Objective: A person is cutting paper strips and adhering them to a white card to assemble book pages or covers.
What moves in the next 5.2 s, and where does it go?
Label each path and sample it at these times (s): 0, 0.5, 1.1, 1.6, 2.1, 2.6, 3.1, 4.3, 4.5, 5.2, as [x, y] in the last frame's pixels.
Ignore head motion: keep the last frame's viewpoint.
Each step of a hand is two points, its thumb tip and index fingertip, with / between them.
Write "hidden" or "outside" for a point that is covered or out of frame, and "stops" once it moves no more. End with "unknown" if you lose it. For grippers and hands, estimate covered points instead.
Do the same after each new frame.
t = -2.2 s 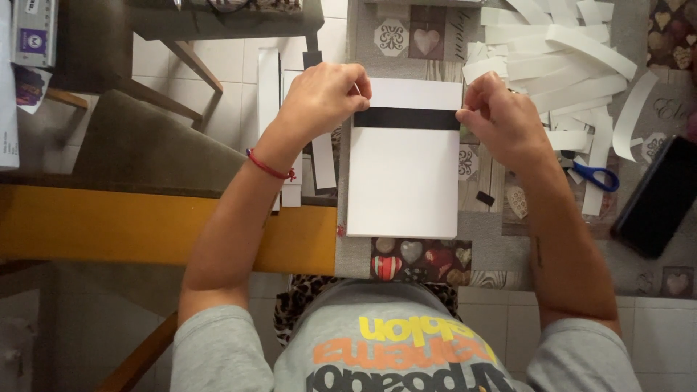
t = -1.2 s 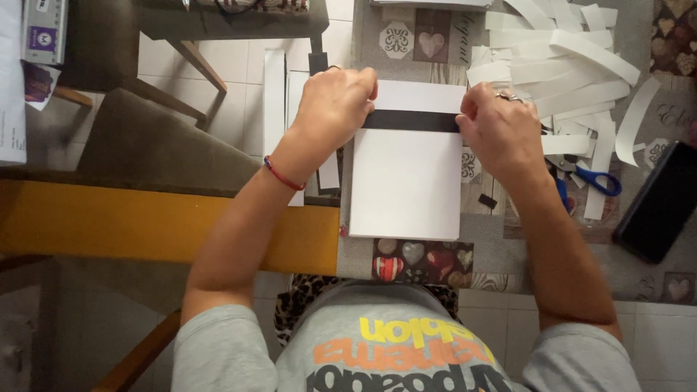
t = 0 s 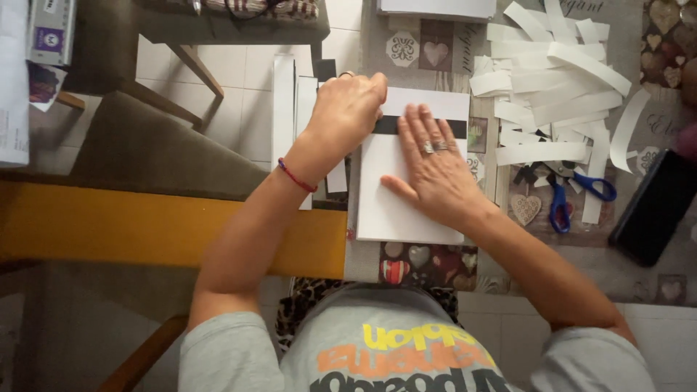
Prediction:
black adhesive strip: [419, 127] [419, 127] [419, 127] [419, 127] [415, 127] [406, 154] hidden hidden hidden hidden
white card: [413, 167] [413, 167] [413, 167] [413, 167] [414, 161] [410, 181] hidden hidden hidden hidden
black adhesive strip: [337, 155] [337, 155] [337, 155] [337, 155] [337, 155] [337, 155] [337, 155] [337, 155] [328, 141] [327, 140]
left hand: [371, 106]/[371, 103] [364, 89]/[352, 79] [370, 97]/[379, 80] [369, 96]/[377, 93] [376, 86]/[379, 90] [369, 74]/[371, 90] [332, 50]/[335, 53] [317, 59]/[323, 55] [316, 58]/[323, 50] [318, 60]/[325, 55]
right hand: [384, 177]/[405, 116] [367, 159]/[382, 115] [369, 166]/[391, 108] [401, 219]/[427, 151] [407, 228]/[401, 215] [443, 238]/[431, 233] outside [331, 135]/[318, 74] [331, 128]/[324, 74] [334, 110]/[332, 76]

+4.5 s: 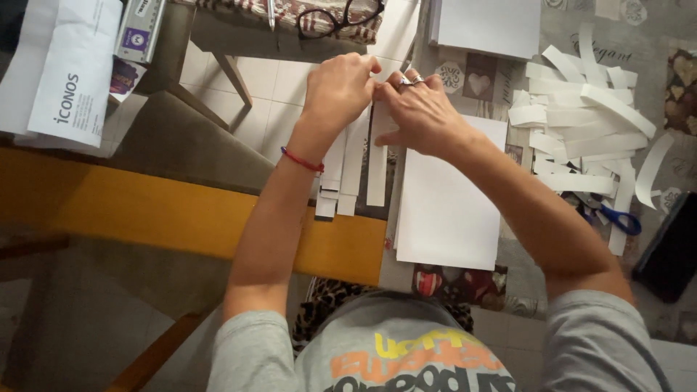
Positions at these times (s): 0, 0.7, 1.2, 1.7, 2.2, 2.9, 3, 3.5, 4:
black adhesive strip: [378, 154] [378, 153] [376, 152] [377, 152] [483, 149] [469, 160] [469, 161] [459, 163] [457, 164]
left hand: [372, 79]/[377, 72] [373, 80]/[378, 77] [368, 104]/[369, 116] [362, 101]/[372, 109] [372, 96]/[366, 99] [409, 127]/[422, 108] stops
right hand: [377, 143]/[376, 93] [382, 127]/[387, 96] [380, 122]/[389, 100] [387, 113]/[395, 106] [532, 151]/[538, 148] [509, 162]/[517, 161] [508, 163]/[516, 161] [499, 168]/[510, 153] [496, 169]/[512, 149]

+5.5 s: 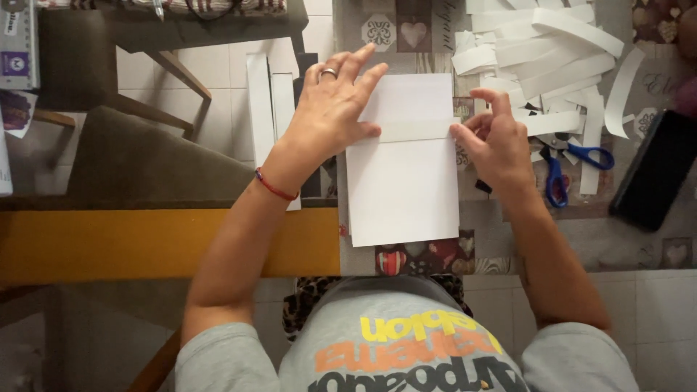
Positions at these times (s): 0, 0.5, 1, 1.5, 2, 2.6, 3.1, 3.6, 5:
black adhesive strip: [406, 131] [407, 130] [417, 124] [457, 115] [465, 113] [474, 110] [481, 115] [477, 115] [489, 89]
blue-handled scissors: [556, 149] [556, 149] [556, 149] [556, 149] [569, 170] [590, 246] [524, 176] [522, 174] [575, 142]
left hand: [376, 132]/[381, 67] [376, 132]/[382, 70] [450, 117]/[444, 106] [507, 97]/[490, 112] [515, 99]/[494, 113] [535, 101]/[510, 110] [541, 112]/[519, 119] [540, 110]/[517, 118] [541, 91]/[537, 88]
right hand: [452, 130]/[469, 97] [457, 125]/[473, 89] [470, 122]/[492, 87] [564, 187]/[591, 154] [578, 197]/[591, 181] [579, 265]/[582, 239] [502, 213]/[501, 187] [499, 206]/[499, 187] [560, 177]/[600, 157]

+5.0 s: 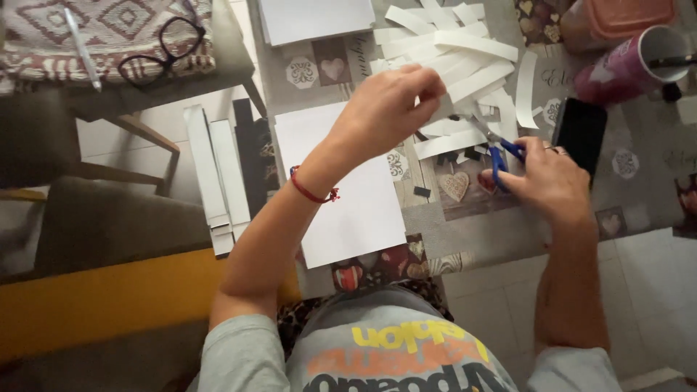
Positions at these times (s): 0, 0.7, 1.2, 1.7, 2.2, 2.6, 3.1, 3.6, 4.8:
black adhesive strip: [394, 107] [351, 155] [320, 138] [332, 135] [335, 137] [336, 136] [336, 133] [337, 132] [343, 134]
blue-handled scissors: [492, 139] [478, 136] stops
left hand: [436, 102]/[434, 99] [329, 151]/[329, 144] [316, 158]/[311, 123] [338, 175]/[324, 125] [338, 176]/[325, 122] [341, 179]/[328, 123] [353, 187]/[330, 124] [353, 186]/[330, 123] [348, 178]/[332, 127]
right hand: [487, 171]/[519, 148] [353, 153]/[352, 144] [320, 141]/[315, 134] [322, 141]/[323, 131] [329, 137]/[327, 129] [330, 133]/[329, 125] [330, 136]/[329, 127] [332, 131]/[330, 128] [337, 132]/[339, 133]

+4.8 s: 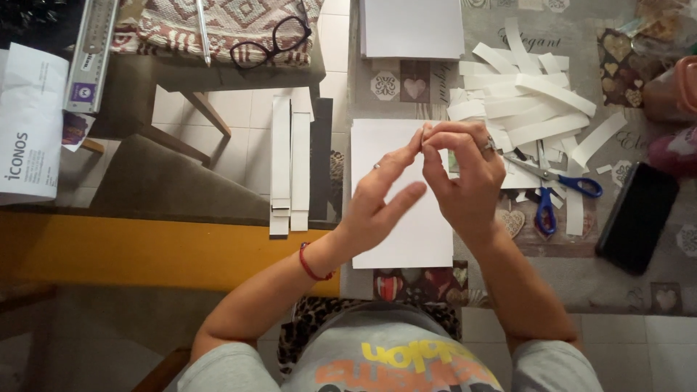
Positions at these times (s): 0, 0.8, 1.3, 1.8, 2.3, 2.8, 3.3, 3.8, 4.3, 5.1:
black adhesive strip: [430, 144] [410, 154] [411, 145] [447, 185] [449, 167] [414, 155] [405, 160] [399, 159] stops
white backing paper strip: hidden [421, 149] [585, 142] [542, 119] stops
left hand: [425, 185]/[422, 134] [397, 159]/[398, 157] [390, 154]/[392, 153] [414, 179]/[424, 176] [392, 164]/[404, 159] [369, 151]/[376, 149] [362, 151]/[361, 153] [354, 149]/[357, 141] stops
right hand: [423, 141]/[425, 142] [441, 142]/[440, 142] [624, 96]/[625, 86] [504, 138]/[435, 161] [492, 160]/[473, 155] [459, 161]/[456, 160] [449, 155]/[446, 148] [440, 151]/[443, 147] stops

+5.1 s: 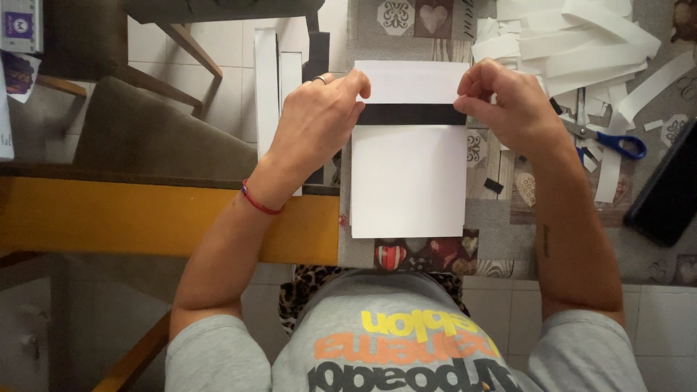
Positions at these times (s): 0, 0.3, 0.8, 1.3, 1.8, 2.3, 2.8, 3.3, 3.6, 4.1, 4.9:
right hand: [459, 105]/[463, 99] [459, 104]/[464, 99] [459, 104]/[463, 98] [459, 106]/[462, 100] [459, 106]/[461, 100] [458, 107]/[461, 101] [458, 106]/[461, 101] [457, 108]/[459, 92] [377, 164]/[381, 111] [410, 175]/[447, 114] [415, 175]/[442, 115]

